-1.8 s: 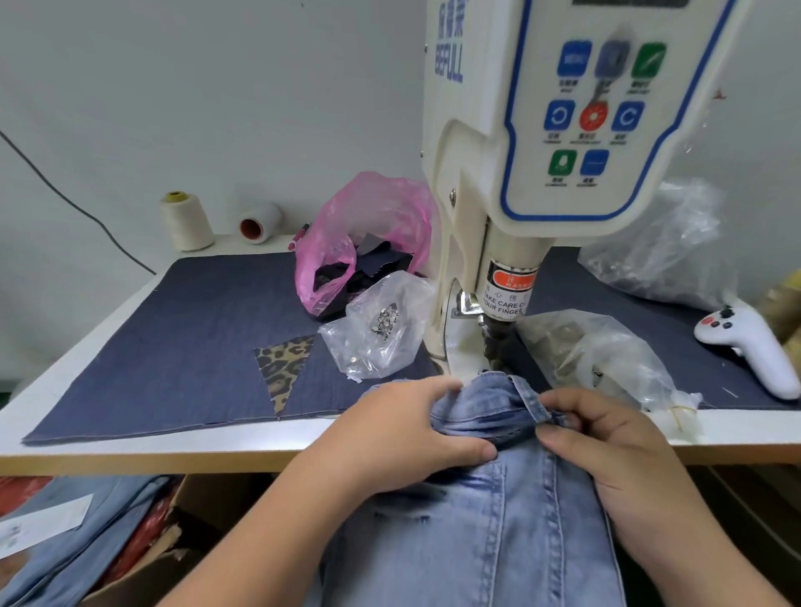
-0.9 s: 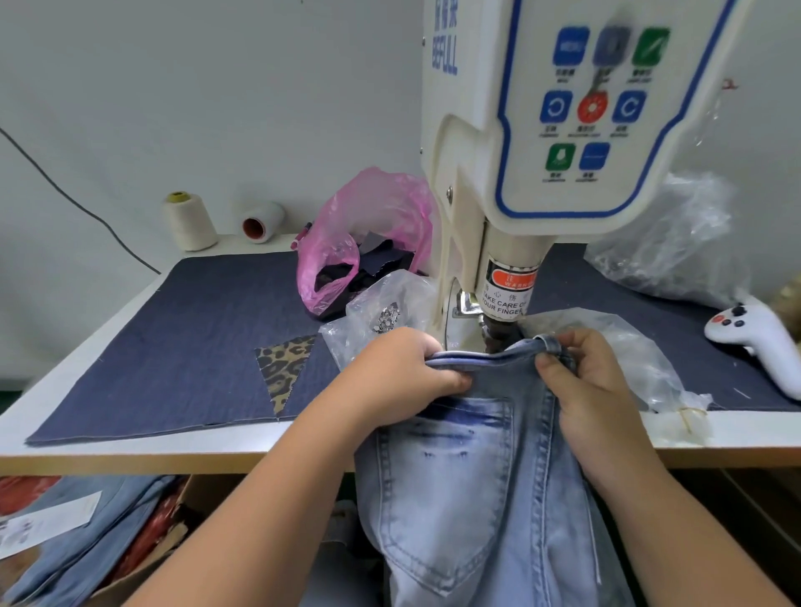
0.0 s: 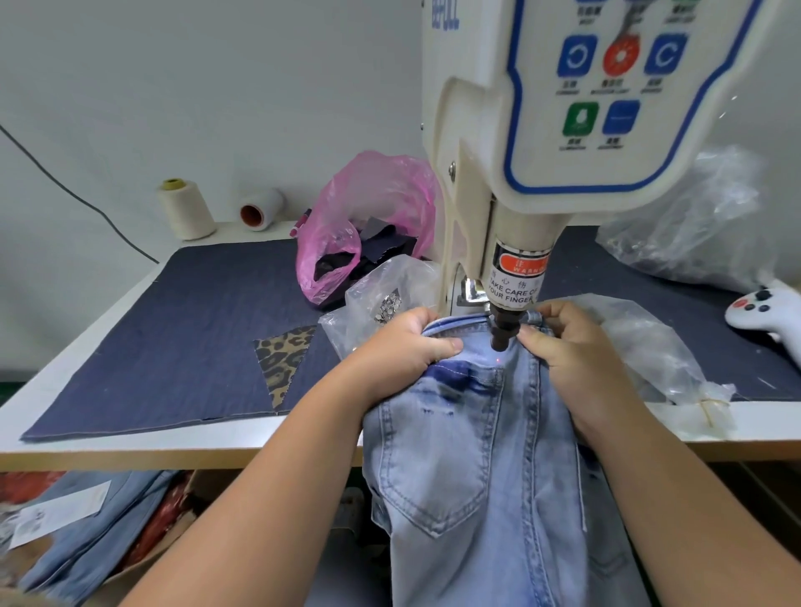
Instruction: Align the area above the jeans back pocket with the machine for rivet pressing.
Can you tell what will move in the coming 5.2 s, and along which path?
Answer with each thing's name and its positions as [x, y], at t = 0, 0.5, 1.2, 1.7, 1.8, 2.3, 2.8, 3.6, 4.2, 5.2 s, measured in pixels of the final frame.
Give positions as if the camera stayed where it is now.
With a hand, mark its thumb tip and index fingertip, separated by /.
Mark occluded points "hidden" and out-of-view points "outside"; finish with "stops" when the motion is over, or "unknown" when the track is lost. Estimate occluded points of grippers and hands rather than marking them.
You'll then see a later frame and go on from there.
left hand: [462, 339]/[463, 327] [475, 338]/[469, 327] [459, 361]/[443, 340] [458, 364]/[447, 340] [459, 364]/[447, 340] [461, 366]/[447, 341] [463, 366]/[449, 341] [462, 368]/[450, 341] [461, 363]/[451, 335] [454, 363]/[448, 337]
right hand: [517, 325]/[521, 313] [512, 339]/[516, 324] stops

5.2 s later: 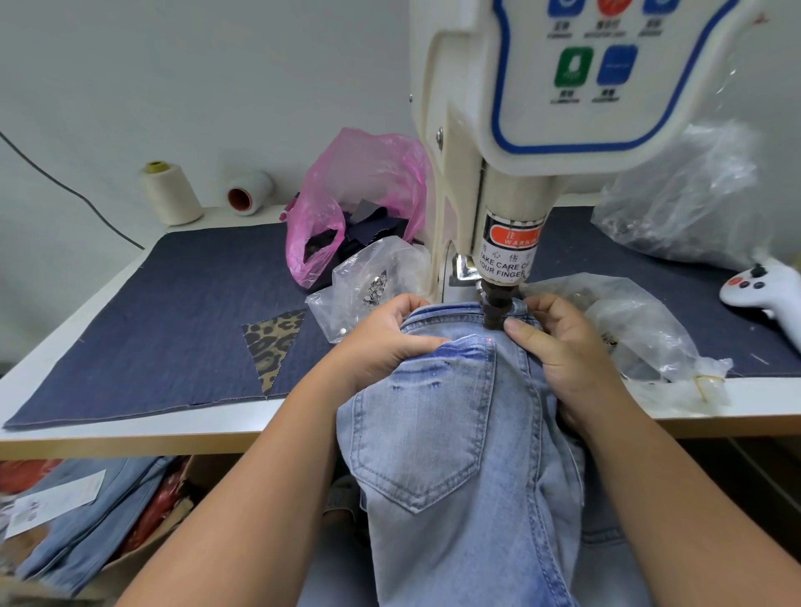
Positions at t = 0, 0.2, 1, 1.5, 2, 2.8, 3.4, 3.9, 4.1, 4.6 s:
light blue jeans: [473, 446] [472, 446] [474, 446] [474, 447] [473, 446] [471, 447] [472, 446] [483, 471] [488, 491] [507, 501]
left hand: [446, 344]/[440, 318] [446, 343]/[440, 319] [449, 344]/[441, 318] [449, 343]/[440, 317] [443, 342]/[440, 316] [442, 346]/[437, 321] [439, 346]/[434, 320] [464, 336]/[452, 317] [452, 338]/[450, 342] [457, 376]/[444, 374]
right hand: [504, 322]/[512, 306] [504, 321]/[511, 305] [503, 324]/[509, 306] [503, 323]/[508, 307] [504, 323]/[508, 308] [503, 323]/[510, 307] [503, 323]/[507, 306] [526, 332]/[544, 314] [527, 345]/[549, 330] [524, 362]/[533, 341]

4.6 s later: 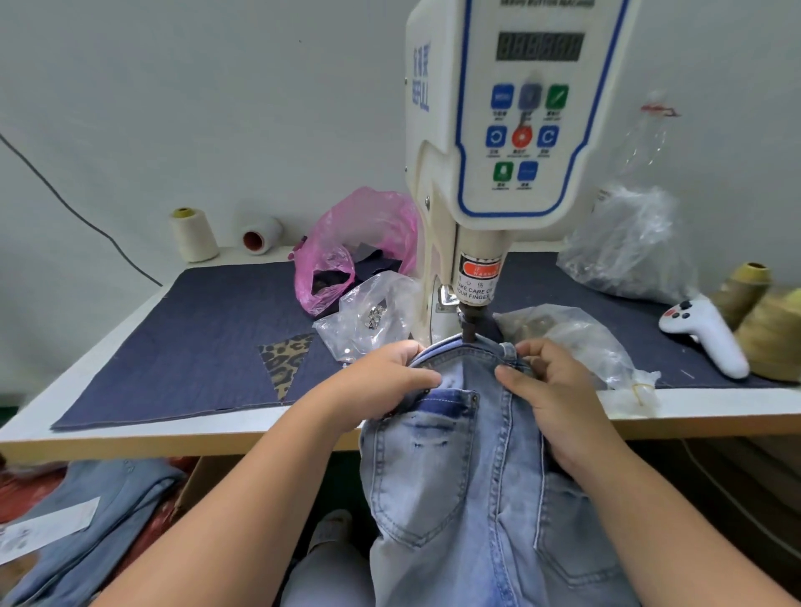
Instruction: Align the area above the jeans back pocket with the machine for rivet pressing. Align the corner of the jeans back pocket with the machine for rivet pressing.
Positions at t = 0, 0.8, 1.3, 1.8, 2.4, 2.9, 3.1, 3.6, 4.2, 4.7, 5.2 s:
light blue jeans: [482, 482] [483, 443] [458, 442] [388, 325] [294, 349] [249, 334] [265, 390] [266, 358] stops
left hand: [441, 381]/[431, 380] [436, 390]/[408, 385] [422, 431]/[440, 384] [340, 266]/[328, 226] [200, 245]/[178, 199] [169, 190]/[147, 155] [250, 317]/[236, 280] [367, 330]/[377, 325] [369, 323]/[372, 324] [360, 328]/[366, 327] [369, 307]/[377, 313]
right hand: [493, 368]/[500, 352] [483, 329]/[509, 310] [423, 338]/[443, 278] [390, 378]/[404, 312] [318, 412]/[323, 356] [423, 471]/[414, 450] [459, 467]/[458, 442] [598, 354]/[569, 354] [567, 362]/[562, 364] stops

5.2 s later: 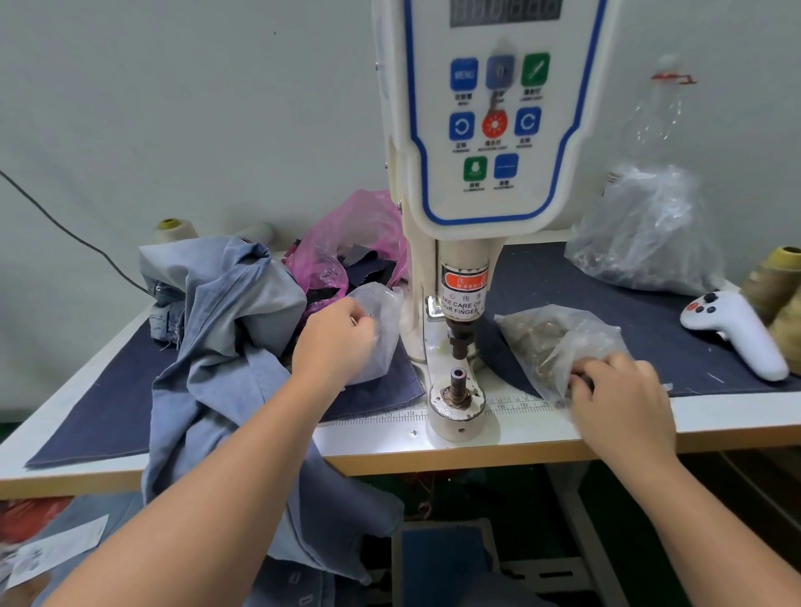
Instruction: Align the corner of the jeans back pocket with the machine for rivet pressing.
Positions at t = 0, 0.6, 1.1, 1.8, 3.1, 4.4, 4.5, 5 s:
small silver rivet tack: hidden [439, 362] [454, 369] [453, 367] [455, 370] hidden hidden [459, 372]
left hand: [356, 318]/[366, 324] [433, 362]/[428, 376] [445, 369]/[443, 377] [445, 367]/[441, 377] [448, 365]/[445, 379] [447, 363]/[453, 372] [446, 364]/[452, 375] [441, 361]/[446, 370]
right hand: [580, 368]/[574, 370] [582, 369]/[574, 371] [581, 369]/[572, 370] [581, 369]/[574, 368] [584, 369]/[576, 369] [453, 374]/[458, 358] [453, 372]/[456, 358] [468, 378]/[462, 370]

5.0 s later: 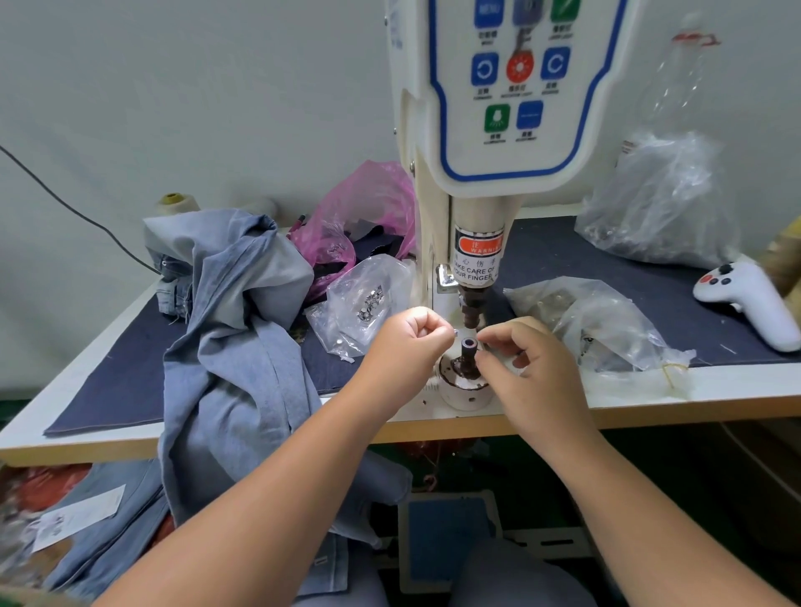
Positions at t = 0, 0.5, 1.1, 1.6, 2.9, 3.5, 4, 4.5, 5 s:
small brass rivet cap: hidden hidden hidden hidden hidden [477, 364] [469, 366] [469, 347] [467, 331]
left hand: [451, 332]/[457, 340] [384, 301]/[375, 316] [356, 323]/[361, 332] [359, 322]/[366, 319] [359, 318]/[368, 314] [480, 363]/[483, 374] [474, 369]/[474, 379] [467, 340]/[469, 357] [462, 334]/[465, 345]
right hand: [478, 348]/[472, 340] [595, 342]/[573, 347] [588, 352]/[590, 361] [588, 350]/[590, 365] [589, 326]/[584, 342] [468, 367]/[474, 366] [467, 375]/[463, 378] [473, 357]/[460, 365] [481, 361]/[468, 365]

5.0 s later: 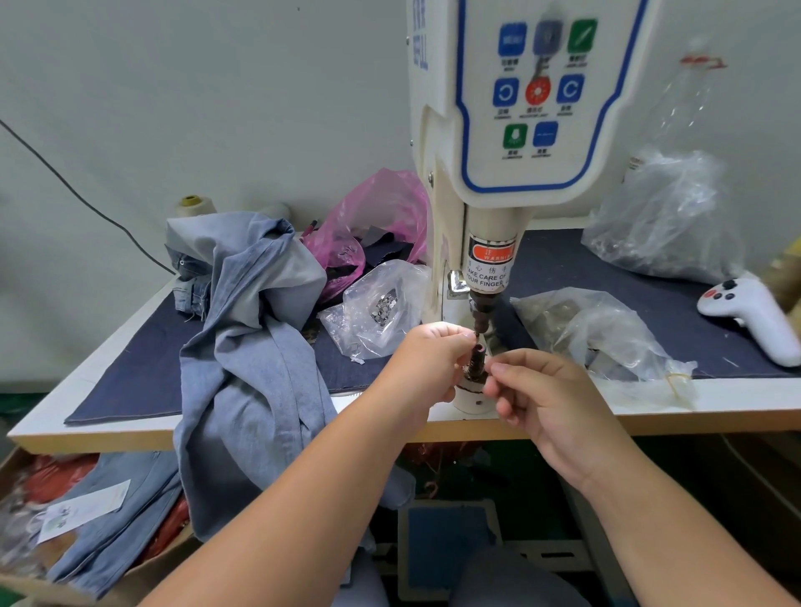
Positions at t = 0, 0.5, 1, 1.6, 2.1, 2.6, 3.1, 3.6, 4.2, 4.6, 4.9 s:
light blue jeans: [250, 382] [250, 382] [250, 382] [250, 382] [250, 382] [282, 390] [234, 375] [311, 389] [426, 423] [490, 445] [463, 492]
left hand: [472, 338]/[475, 349] [474, 342]/[472, 345] [467, 357]/[480, 336] [459, 360]/[479, 338] [347, 267]/[352, 256] [282, 294]/[257, 260] [159, 237]/[111, 224] [367, 391]/[321, 351] [415, 349]/[390, 249] [446, 384]/[396, 363] [530, 395]/[479, 372]
right hand: [489, 365]/[477, 368] [493, 370]/[481, 375] [495, 379]/[485, 385] [493, 388]/[485, 392] [489, 391]/[483, 394] [480, 404]/[471, 409] [461, 348]/[431, 394] [357, 286]/[324, 278] [460, 420]/[456, 423] [562, 476]/[606, 486] [498, 542]/[479, 473]

